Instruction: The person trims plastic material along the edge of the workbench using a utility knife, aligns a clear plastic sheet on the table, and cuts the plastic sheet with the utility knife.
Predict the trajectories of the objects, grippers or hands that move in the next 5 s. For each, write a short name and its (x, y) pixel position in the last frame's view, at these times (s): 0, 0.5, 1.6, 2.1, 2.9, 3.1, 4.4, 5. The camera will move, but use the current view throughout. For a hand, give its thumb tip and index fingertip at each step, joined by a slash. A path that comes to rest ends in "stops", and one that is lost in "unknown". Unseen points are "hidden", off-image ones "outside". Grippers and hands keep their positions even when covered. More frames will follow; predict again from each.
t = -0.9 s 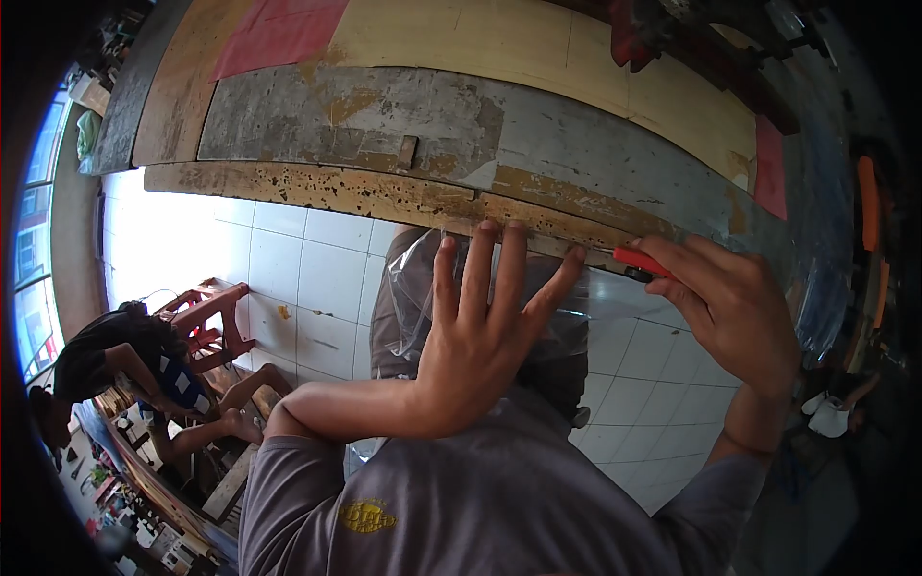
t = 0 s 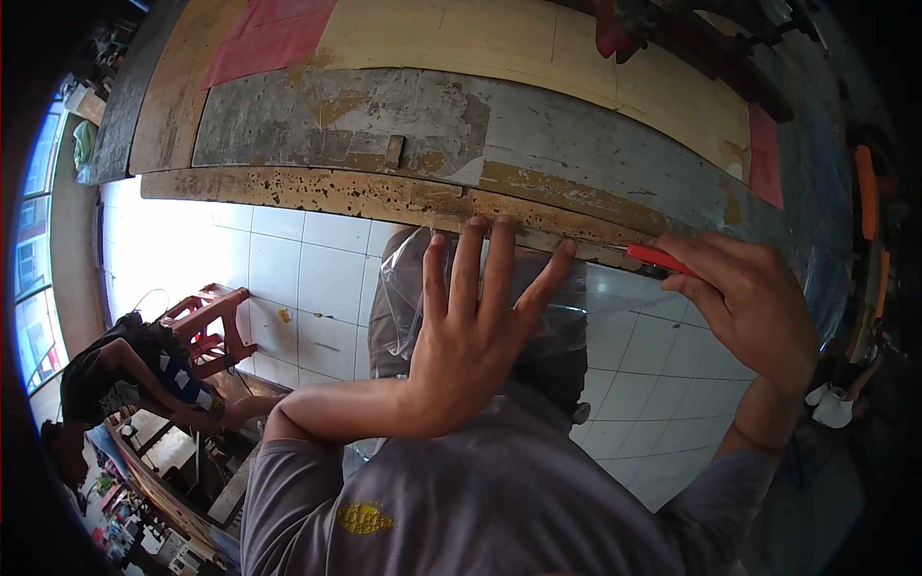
red utility knife: (657, 259) (674, 261) (701, 278) (745, 278) (648, 335) (651, 337) (688, 272) (697, 272)
clear plastic sheet: (493, 291) (496, 292) (501, 291) (513, 297) stops
left hand: (537, 314)/(570, 239) (529, 330)/(570, 245) (533, 329)/(570, 244) (541, 328)/(565, 244) (574, 338)/(610, 258) (586, 326)/(626, 258) (580, 320)/(620, 257) (576, 329)/(620, 259)
right hand: (670, 289)/(665, 241) (682, 290)/(680, 246) (709, 303)/(706, 263) (740, 304)/(746, 266) (652, 315)/(669, 319) (653, 320)/(670, 317) (694, 303)/(702, 256) (706, 300)/(710, 258)

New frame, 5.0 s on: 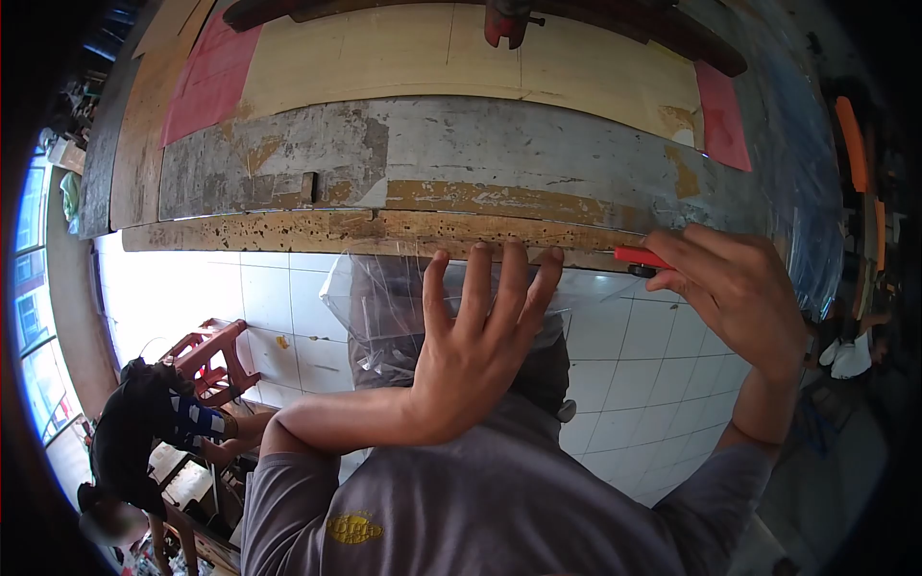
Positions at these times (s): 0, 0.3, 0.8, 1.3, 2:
red utility knife: (641, 258) (651, 258) (660, 258) stops
left hand: (526, 331)/(552, 255) (525, 326)/(550, 254) (526, 333)/(574, 262) (529, 330)/(573, 259) (543, 312)/(576, 251)
right hand: (655, 287)/(654, 240) (663, 286)/(664, 239) (670, 288)/(672, 242) (667, 293)/(670, 246) (673, 296)/(676, 247)

